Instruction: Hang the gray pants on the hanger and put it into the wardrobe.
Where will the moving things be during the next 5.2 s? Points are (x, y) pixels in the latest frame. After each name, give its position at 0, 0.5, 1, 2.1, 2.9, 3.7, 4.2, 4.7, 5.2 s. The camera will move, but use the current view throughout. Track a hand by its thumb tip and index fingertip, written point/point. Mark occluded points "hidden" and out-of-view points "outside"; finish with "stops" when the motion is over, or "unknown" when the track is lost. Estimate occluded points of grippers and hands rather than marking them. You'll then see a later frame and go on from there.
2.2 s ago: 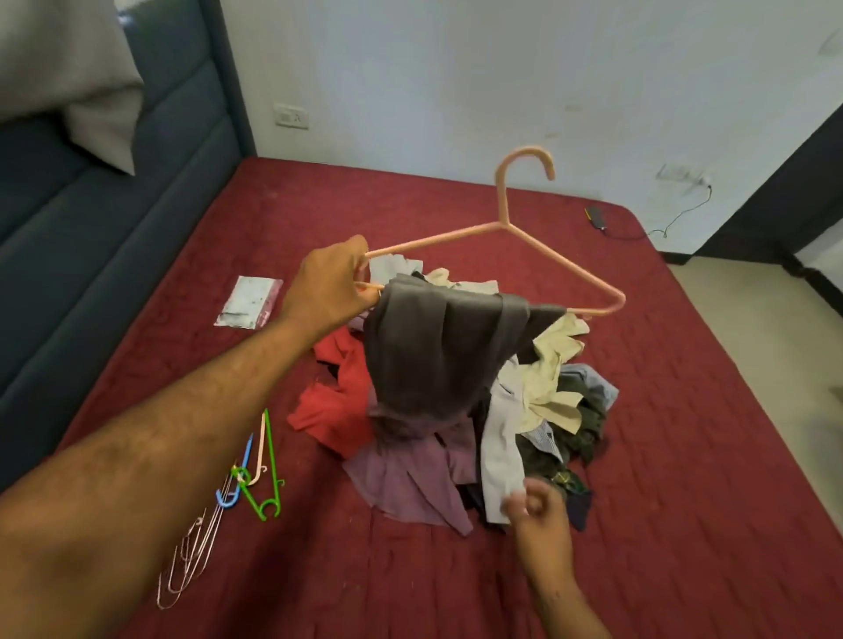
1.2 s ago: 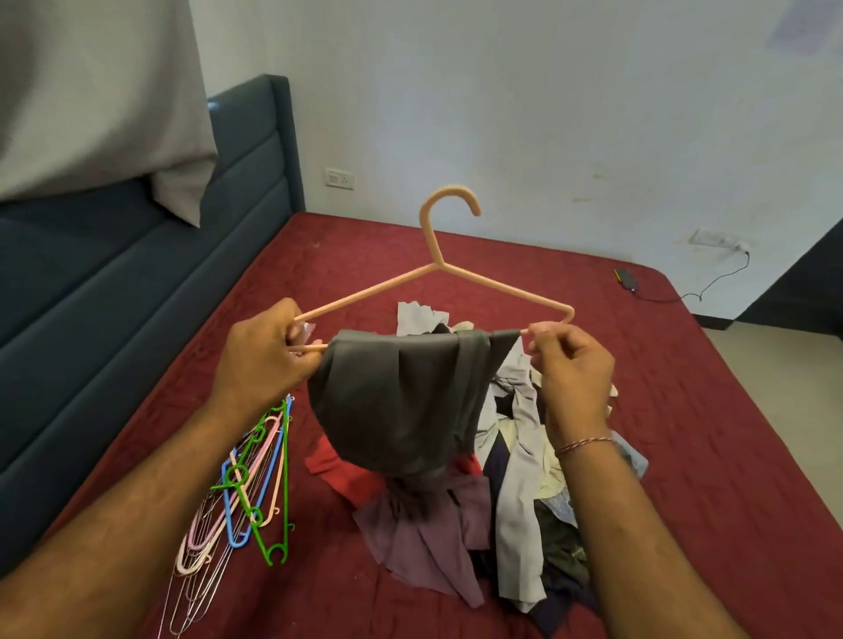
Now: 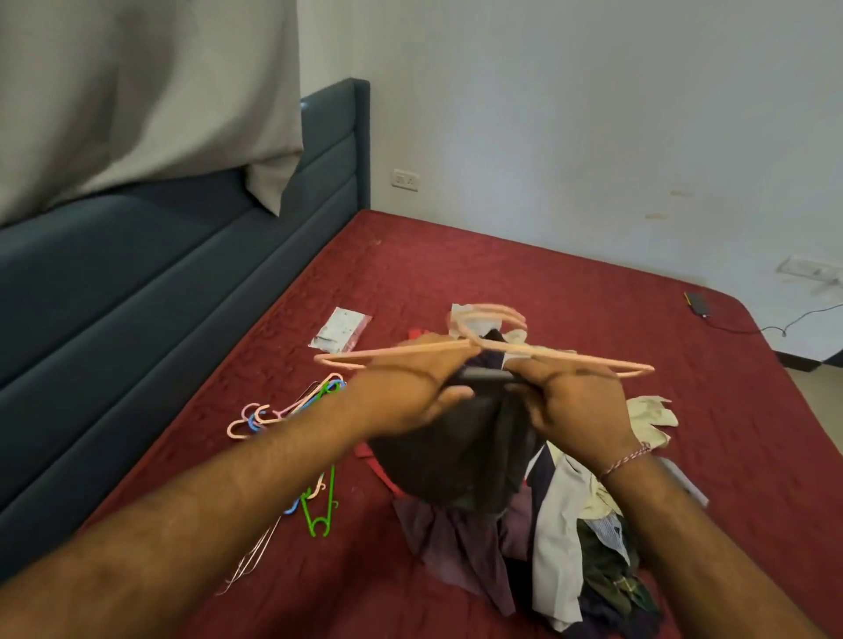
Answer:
peach plastic hanger: (477, 343) (482, 290) (483, 256) (212, 321) hidden hidden hidden hidden hidden
dark gray pants: (454, 445) (445, 447) (427, 424) (195, 539) hidden hidden hidden hidden hidden
left hand: (466, 390)/(475, 363) (392, 385)/(375, 376) (386, 357)/(368, 350) (260, 381)/(271, 372) unknown
right hand: (514, 385)/(506, 364) (552, 402)/(538, 389) (557, 378)/(536, 370) (267, 461)/(250, 474) unknown

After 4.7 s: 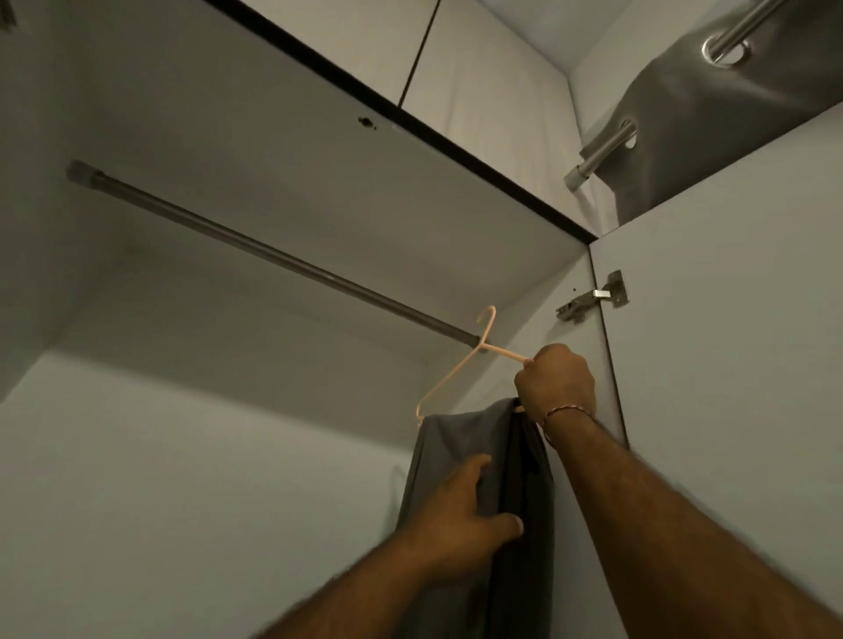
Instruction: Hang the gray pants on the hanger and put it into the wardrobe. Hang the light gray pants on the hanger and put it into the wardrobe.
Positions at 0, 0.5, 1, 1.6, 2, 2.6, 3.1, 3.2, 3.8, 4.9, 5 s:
peach plastic hanger: (481, 347) (471, 361) (462, 375) hidden hidden hidden hidden hidden hidden hidden hidden
dark gray pants: (494, 507) (476, 519) (460, 559) outside hidden hidden hidden hidden hidden hidden hidden
left hand: (522, 511)/(490, 444) (466, 471)/(468, 437) (481, 495)/(480, 450) outside unknown
right hand: (528, 362)/(532, 370) (507, 371)/(512, 374) (510, 385)/(516, 385) outside unknown

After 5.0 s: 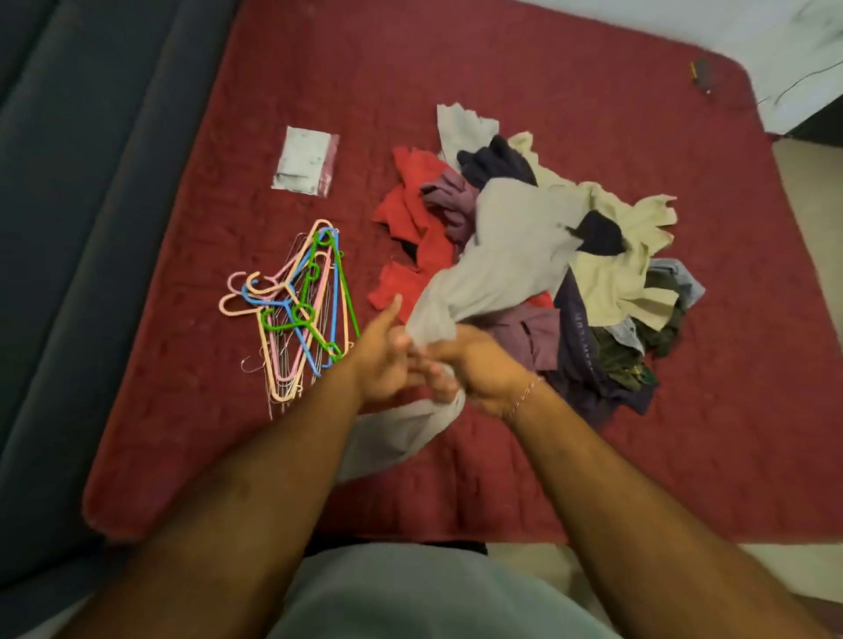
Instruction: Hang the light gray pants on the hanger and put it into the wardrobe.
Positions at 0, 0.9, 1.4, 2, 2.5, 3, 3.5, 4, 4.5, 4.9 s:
light gray pants: (481, 270) (425, 332) (451, 354) (435, 358) (418, 338) (436, 382) (429, 353) (456, 292) (500, 289) (619, 54)
left hand: (410, 298)/(455, 352) (368, 303)/(360, 294) (394, 338)/(413, 359) (445, 337)/(455, 334) (543, 294)/(539, 280) (318, 377)/(349, 378) (261, 359)/(293, 351) (374, 196)/(365, 204) (750, 131)/(740, 123) unknown
right hand: (419, 356)/(402, 349) (444, 319)/(437, 300) (498, 368)/(486, 329) (530, 385)/(525, 340) (499, 366)/(478, 337) (566, 385)/(577, 371) (605, 311)/(600, 293) (664, 203)/(662, 198) (782, 70)/(673, 102) unknown

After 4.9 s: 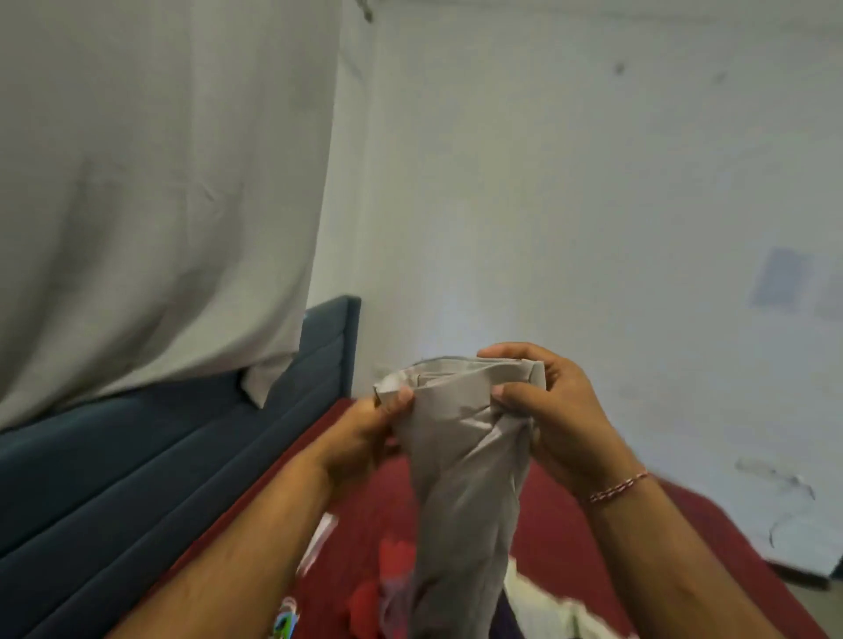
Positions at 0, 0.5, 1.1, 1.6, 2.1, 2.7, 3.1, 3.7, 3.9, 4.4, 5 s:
light gray pants: (464, 487) (502, 249) (522, 212) (541, 248) (517, 319) (526, 479) outside outside stops
green plastic hanger: (283, 622) (283, 622) (283, 622) (283, 622) (283, 622) (283, 622) (283, 622) (283, 622) (283, 622) outside outside
left hand: (428, 390)/(433, 382) (521, 38)/(497, 23) outside (522, 36)/(530, 64) (487, 205)/(498, 197) (467, 465)/(478, 452) outside outside outside outside outside
right hand: (500, 399)/(484, 366) (669, 83)/(661, 63) outside (696, 109)/(648, 101) (609, 212)/(610, 194) (592, 502)/(593, 481) outside outside outside outside outside

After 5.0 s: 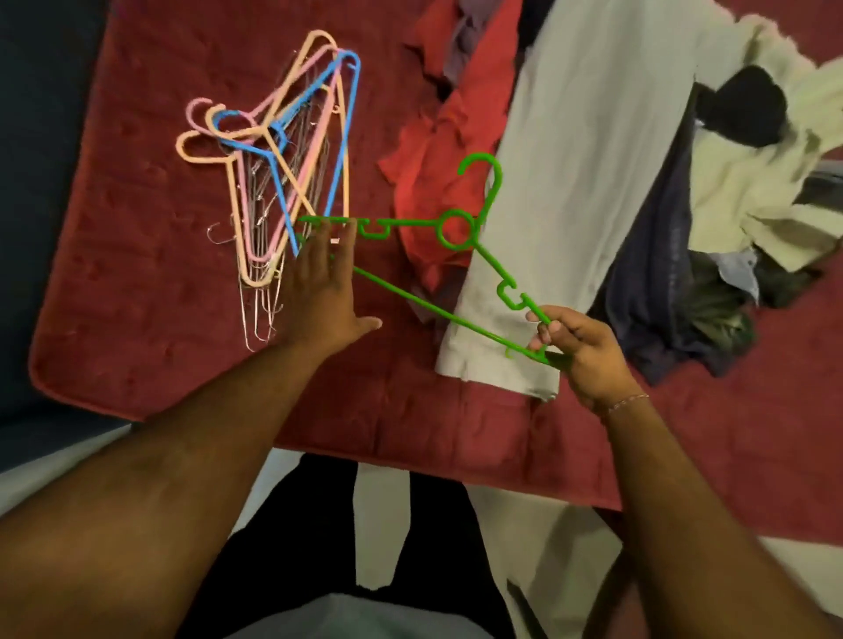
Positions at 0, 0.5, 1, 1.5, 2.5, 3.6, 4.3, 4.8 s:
light gray pants: (586, 171) (586, 171) (586, 171) (528, 268) (551, 267) (597, 220) outside outside
green plastic hanger: (457, 232) (493, 350) (499, 341) (503, 337) (526, 269) (650, 122) hidden hidden
left hand: (379, 330)/(346, 226) (434, 396)/(429, 337) (416, 389)/(420, 361) (411, 379)/(419, 355) (425, 326)/(438, 305) (512, 158)/(525, 140) unknown
right hand: (545, 321)/(529, 320) (592, 411)/(578, 407) (555, 402)/(561, 402) (539, 373)/(543, 385) (549, 398)/(555, 388) (579, 421)/(579, 403) unknown

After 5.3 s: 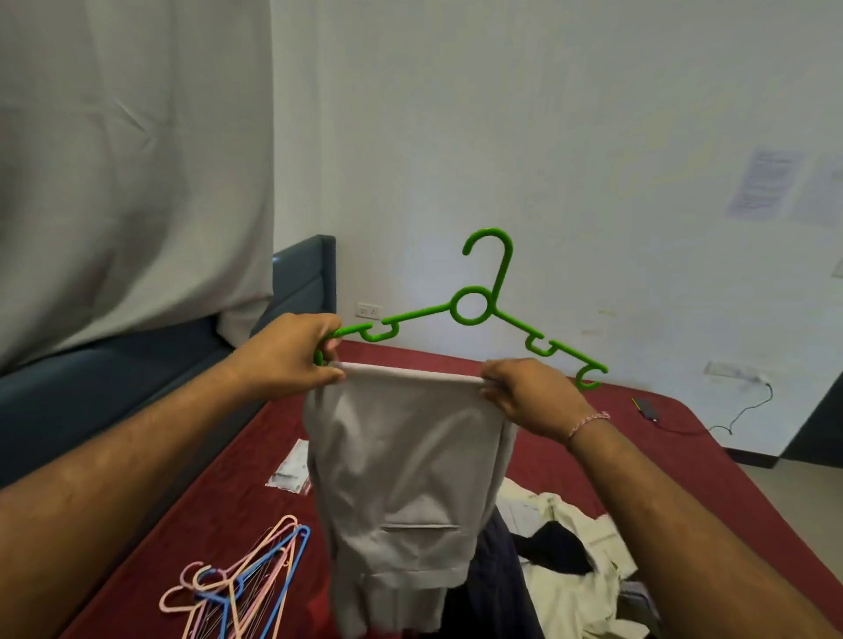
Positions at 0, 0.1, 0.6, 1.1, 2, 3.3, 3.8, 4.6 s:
light gray pants: (406, 474) (402, 469) (391, 457) (192, 496) hidden hidden hidden hidden
green plastic hanger: (470, 307) (469, 305) (428, 273) (199, 242) hidden hidden hidden hidden
left hand: (341, 376)/(324, 354) (341, 376)/(322, 354) (297, 352)/(278, 328) (84, 350)/(51, 277) unknown
right hand: (484, 385)/(488, 388) (511, 390)/(506, 394) (545, 346)/(542, 343) (363, 320)/(375, 352) unknown

